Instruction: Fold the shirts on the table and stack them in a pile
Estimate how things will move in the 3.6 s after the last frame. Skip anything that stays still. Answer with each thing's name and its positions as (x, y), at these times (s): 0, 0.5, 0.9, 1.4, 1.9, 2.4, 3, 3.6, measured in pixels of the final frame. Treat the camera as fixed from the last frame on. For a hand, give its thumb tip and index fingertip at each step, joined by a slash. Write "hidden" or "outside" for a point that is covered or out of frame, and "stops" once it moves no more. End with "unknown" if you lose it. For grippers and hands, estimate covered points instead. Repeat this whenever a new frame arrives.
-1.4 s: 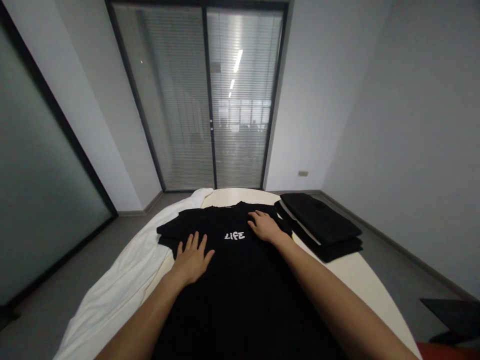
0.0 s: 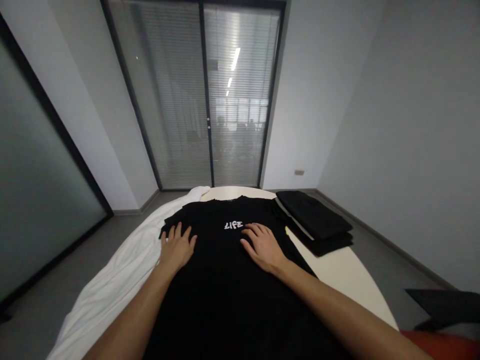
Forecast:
left hand: (193, 236)/(189, 227) (181, 240)/(180, 233) (179, 234)/(178, 228) (192, 235)/(190, 226) (211, 251)/(213, 236) (213, 251)/(213, 235) (223, 265)/(216, 241) (227, 273)/(218, 245)
right hand: (243, 238)/(243, 231) (287, 240)/(291, 244) (288, 256)/(286, 233) (297, 268)/(292, 245) (304, 267)/(297, 248) (307, 264)/(296, 256) (294, 258)/(292, 249) (243, 231)/(243, 230)

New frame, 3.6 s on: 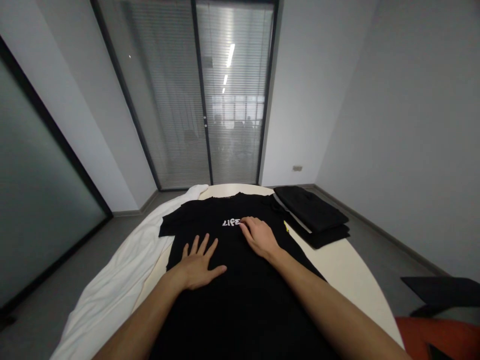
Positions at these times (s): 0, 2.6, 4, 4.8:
black T-shirt with white LIFE lettering: (233, 267) (234, 267) (230, 255) (230, 258)
left hand: (225, 268)/(217, 241) (166, 223)/(157, 215) (174, 218)/(161, 203) (205, 238)/(213, 221)
right hand: (240, 226)/(240, 225) (197, 315)/(182, 279) (215, 214)/(220, 206) (216, 216)/(214, 212)

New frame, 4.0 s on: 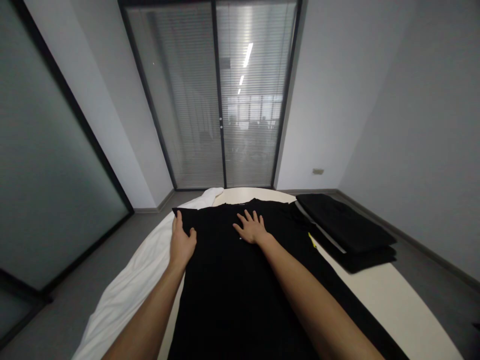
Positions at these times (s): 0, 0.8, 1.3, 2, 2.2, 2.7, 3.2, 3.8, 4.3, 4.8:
left hand: (191, 227)/(178, 210) (224, 253)/(232, 235) (198, 243)/(198, 233) (199, 244)/(199, 243) (199, 243)/(200, 243) (195, 238)/(195, 229) (214, 249)/(211, 235) (225, 257)/(222, 240) (227, 256)/(224, 239) unknown
right hand: (233, 224)/(239, 214) (235, 228)/(232, 222) (233, 233)/(226, 232) (224, 222)/(222, 215) (213, 216)/(214, 209) (211, 209)/(207, 200) (215, 237)/(214, 227) (284, 219)/(279, 211) (294, 217)/(295, 213) (280, 225)/(282, 220)

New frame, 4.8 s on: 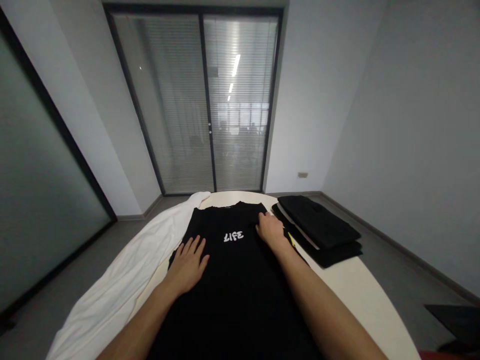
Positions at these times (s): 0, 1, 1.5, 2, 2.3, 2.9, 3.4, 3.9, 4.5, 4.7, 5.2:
black T-shirt with white LIFE lettering: (236, 278) (236, 278) (236, 278) (236, 279) (235, 279) (235, 280) (236, 279) (234, 281) (230, 284) stops
right hand: (258, 224)/(260, 220) (254, 221)/(261, 215) (265, 222)/(267, 213) (281, 230)/(279, 229) (277, 225)/(276, 225) (255, 223)/(257, 215) (245, 230)/(249, 219) (229, 233)/(229, 221) (215, 238)/(218, 232) (200, 232)/(203, 230) (192, 233)/(188, 219)

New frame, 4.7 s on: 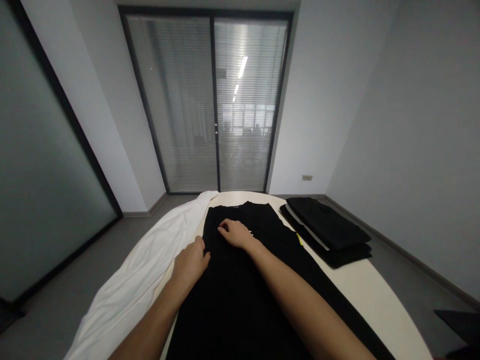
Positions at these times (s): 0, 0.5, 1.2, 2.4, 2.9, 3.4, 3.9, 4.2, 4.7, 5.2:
black T-shirt with white LIFE lettering: (247, 278) (247, 275) (251, 277) (253, 280) (254, 280) (259, 280) stops
left hand: (206, 252)/(203, 249) (212, 247)/(208, 248) (219, 266)/(218, 263) (217, 253)/(219, 254) (209, 245)/(216, 245) (215, 246)/(219, 245) (218, 251)/(220, 245) (219, 251)/(221, 244) (220, 250)/(222, 244) (232, 254)/(226, 254)
right hand: (219, 228)/(220, 227) (210, 230)/(205, 216) (217, 233)/(216, 215) (229, 235)/(224, 231) (213, 317)/(198, 305) (227, 312)/(210, 318) outside outside outside unknown

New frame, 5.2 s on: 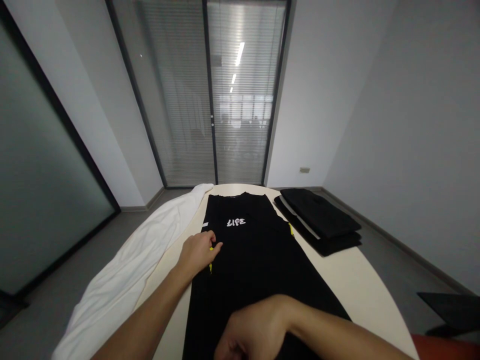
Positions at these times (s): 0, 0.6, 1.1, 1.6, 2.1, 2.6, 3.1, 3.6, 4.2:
black T-shirt with white LIFE lettering: (247, 267) (248, 268) (249, 268) (250, 269) (249, 268) (244, 263) (245, 260) (245, 256) (246, 255)
left hand: (220, 244)/(213, 244) (220, 235)/(218, 239) (225, 247)/(232, 241) (224, 245)/(228, 247) (227, 250)/(232, 241) (227, 258)/(230, 240) stops

